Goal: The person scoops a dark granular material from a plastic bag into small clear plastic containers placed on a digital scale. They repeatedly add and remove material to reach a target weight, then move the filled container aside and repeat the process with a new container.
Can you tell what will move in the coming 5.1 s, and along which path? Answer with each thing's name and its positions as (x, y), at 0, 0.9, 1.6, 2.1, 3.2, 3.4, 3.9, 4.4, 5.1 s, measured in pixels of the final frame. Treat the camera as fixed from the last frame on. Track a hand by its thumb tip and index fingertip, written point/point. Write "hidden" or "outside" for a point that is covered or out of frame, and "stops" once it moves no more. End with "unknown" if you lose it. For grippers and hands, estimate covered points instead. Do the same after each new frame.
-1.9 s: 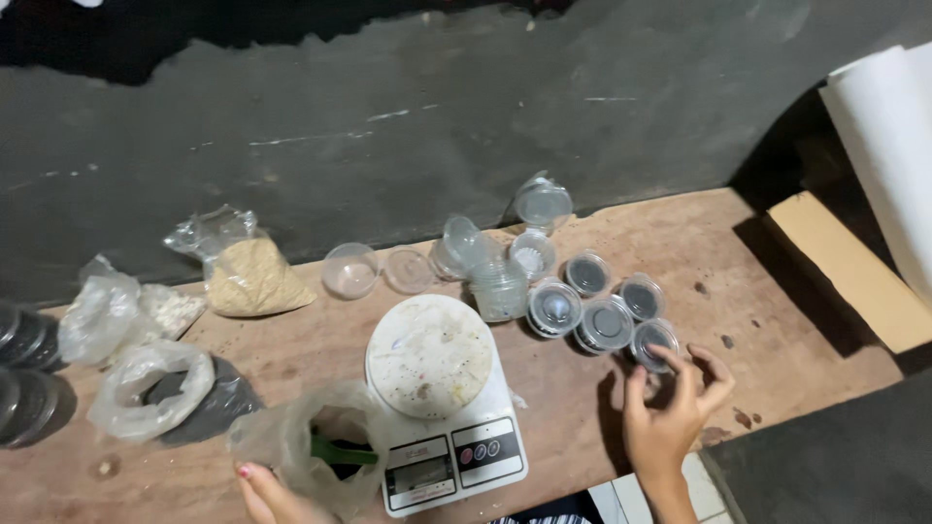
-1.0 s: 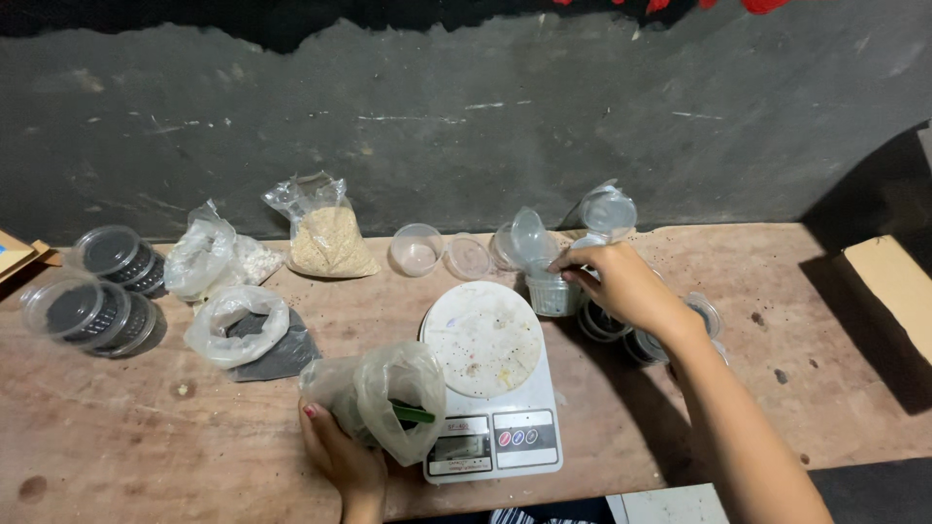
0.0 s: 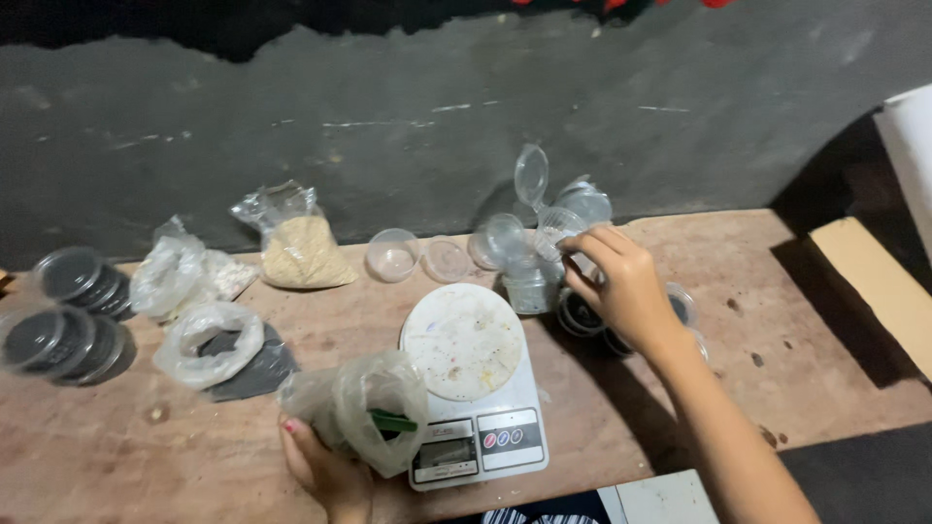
clear plastic bag of dark granules with barcode label: (360, 409) (349, 414) (359, 416) (448, 446) (482, 426) (498, 415) (522, 418) (520, 417) (533, 391)
green plastic spoon: (390, 424) (379, 423) (385, 428) hidden hidden (538, 431) (548, 419) (550, 422) (568, 399)
small clear plastic cup with hinged lid: (558, 233) (561, 371) (560, 377) stops
left hand: (285, 424)/(311, 399) (282, 422)/(304, 396) (289, 420)/(316, 399) (366, 423)/(378, 392) (408, 419)/(423, 393) (422, 391)/(437, 358) (468, 414)/(487, 404) (459, 408)/(457, 391) (470, 385)/(488, 372)
right hand: (565, 262)/(565, 253) (546, 399)/(548, 381) (548, 399)/(555, 372) (499, 479)/(538, 486) (503, 434)/(508, 419) (535, 435)/(557, 427) (588, 398)/(600, 407) (583, 433)/(570, 414) (581, 391)/(573, 398)

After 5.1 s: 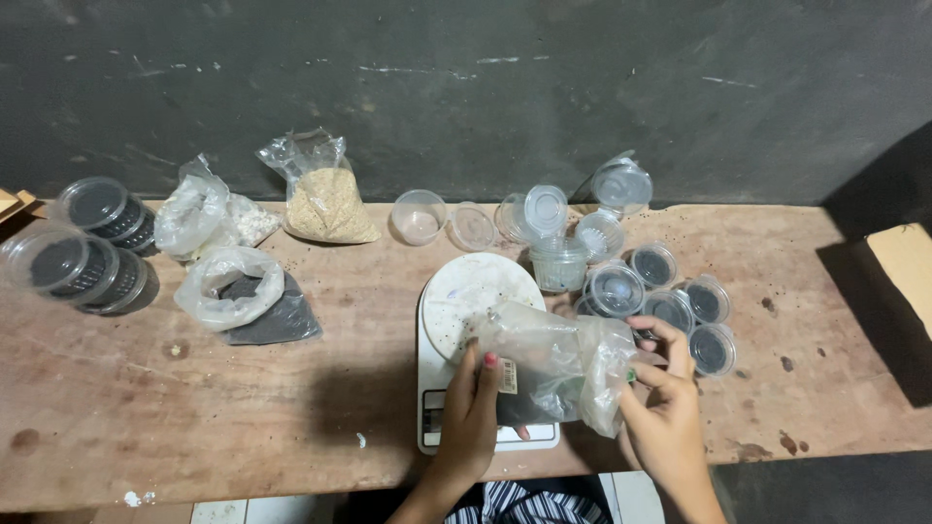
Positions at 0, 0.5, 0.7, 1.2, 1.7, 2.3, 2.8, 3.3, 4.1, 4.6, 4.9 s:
clear plastic bag of dark granules with barcode label: (555, 368) (549, 363) (548, 363) (543, 360) (495, 350) (485, 351) (486, 352) (489, 356) (368, 320) (368, 346) (371, 341)
green plastic spoon: (590, 380) (608, 362) (612, 360) (622, 358) (644, 360) (626, 362) (614, 377) (638, 369) (365, 285) (354, 324) (363, 315)
small clear plastic cup with hinged lid: (581, 360) (581, 360) (581, 360) (581, 360) (581, 360) (581, 360) (581, 360) (581, 360) (581, 362) (520, 318) (481, 310)
left hand: (491, 355)/(509, 344) (486, 354)/(499, 334) (486, 354)/(483, 329) (484, 352)/(492, 334) (439, 349)/(441, 328) (431, 350)/(447, 325) (431, 349)/(445, 323) (433, 355)/(445, 335) (313, 331)/(358, 311) (305, 362)/(341, 318) (310, 360)/(337, 321)
right hand: (605, 373)/(596, 379) (634, 353)/(625, 360) (636, 353)/(625, 360) (650, 350)/(643, 346) (677, 357)/(670, 355) (653, 366)/(659, 369) (612, 382)/(623, 379) (675, 374)/(683, 377) (569, 390)/(602, 337) (521, 352)/(557, 275) (481, 340)/(514, 265)

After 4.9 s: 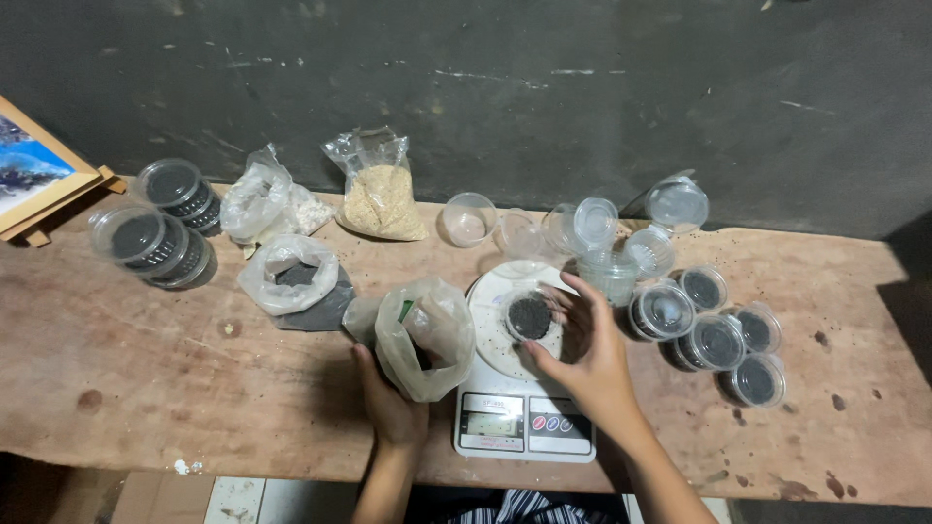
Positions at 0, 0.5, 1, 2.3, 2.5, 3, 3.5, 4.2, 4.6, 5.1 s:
clear plastic bag of dark granules with barcode label: (412, 338) (451, 369) (478, 463) (481, 348) (480, 348) (482, 338) (476, 330) (460, 319) (426, 307) (424, 308)
green plastic spoon: (406, 311) hidden hidden hidden hidden hidden (547, 323) (585, 298) stops
left hand: (354, 350)/(380, 315) (401, 366)/(397, 343) (424, 459)/(422, 450) (461, 384)/(425, 306) (459, 389)/(447, 327) (464, 377)/(435, 297) (468, 378)/(437, 304) (457, 355)/(422, 292) (408, 337)/(398, 291) (405, 337)/(396, 287)
right hand: (526, 347)/(565, 276) (555, 385)/(547, 360) (505, 473)/(510, 465) (514, 366)/(547, 390) (514, 345)/(516, 350) (522, 345)/(514, 354) (557, 315)/(549, 323) (610, 288)/(599, 289) (601, 295)/(596, 307) (598, 294)/(599, 306)

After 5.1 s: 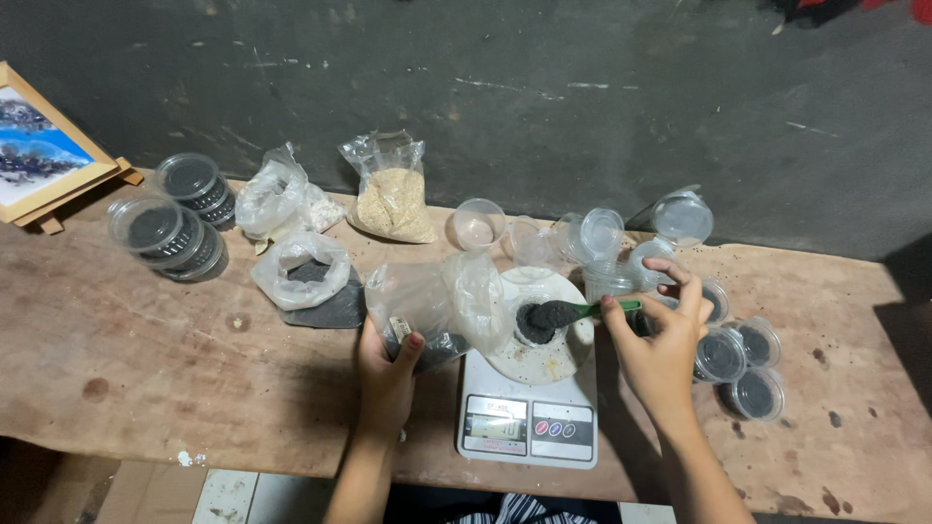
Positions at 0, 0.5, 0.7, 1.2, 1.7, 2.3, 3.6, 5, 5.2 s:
clear plastic bag of dark granules with barcode label: (434, 309) (434, 309) (434, 307) (438, 309) (461, 341) (460, 331) (444, 318) (456, 326) (457, 329)
green plastic spoon: (587, 310) (596, 308) (600, 306) (592, 304) (561, 312) (530, 320) (585, 308) hidden hidden
left hand: (416, 335)/(406, 287) (416, 337)/(406, 287) (418, 335)/(406, 287) (418, 335)/(408, 288) (435, 352)/(435, 309) (434, 329)/(436, 312) (405, 318)/(409, 297) (397, 329)/(418, 283) (396, 326)/(406, 275)
right hand: (605, 301)/(606, 313) (618, 300)/(617, 310) (622, 300)/(622, 309) (613, 301)/(615, 301) (491, 344)/(508, 375) (537, 311)/(534, 315) (603, 296)/(607, 303) (488, 326)/(494, 326) (484, 348)/(491, 353)

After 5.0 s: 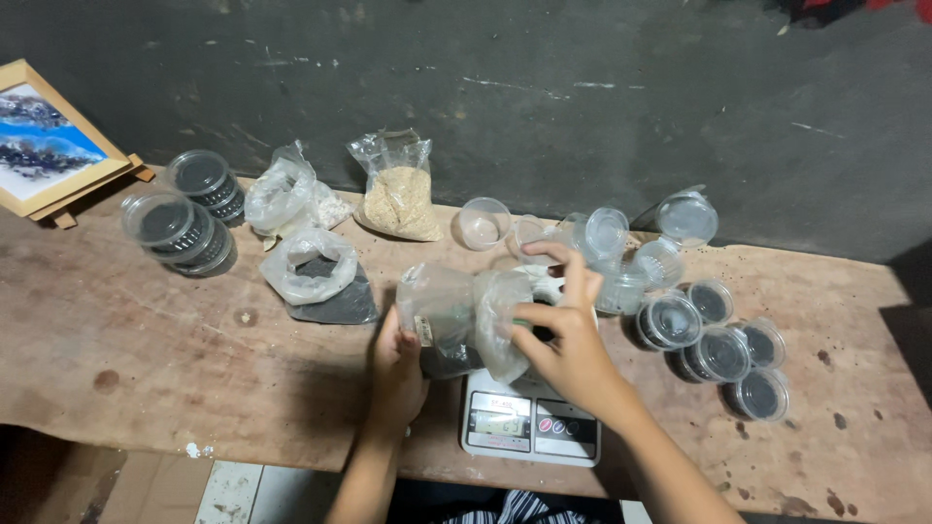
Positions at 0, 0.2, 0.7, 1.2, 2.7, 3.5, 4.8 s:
clear plastic bag of dark granules with barcode label: (462, 322) (463, 325) (461, 320) (459, 317) (445, 309) (467, 328) (449, 313)
green plastic spoon: hidden hidden (531, 311) (538, 302) (605, 299) hidden (596, 306)
left hand: (404, 323)/(423, 280) (402, 320)/(412, 272) (401, 320)/(415, 281) (398, 318)/(414, 281) (388, 309)/(390, 278) (413, 322)/(419, 281) (399, 307)/(395, 279)
right hand: (493, 322)/(499, 322) (489, 343)/(496, 348) (523, 311)/(520, 315) (553, 290)/(549, 292) (620, 288)/(628, 298) (500, 317)/(503, 322) (611, 297)/(616, 302)

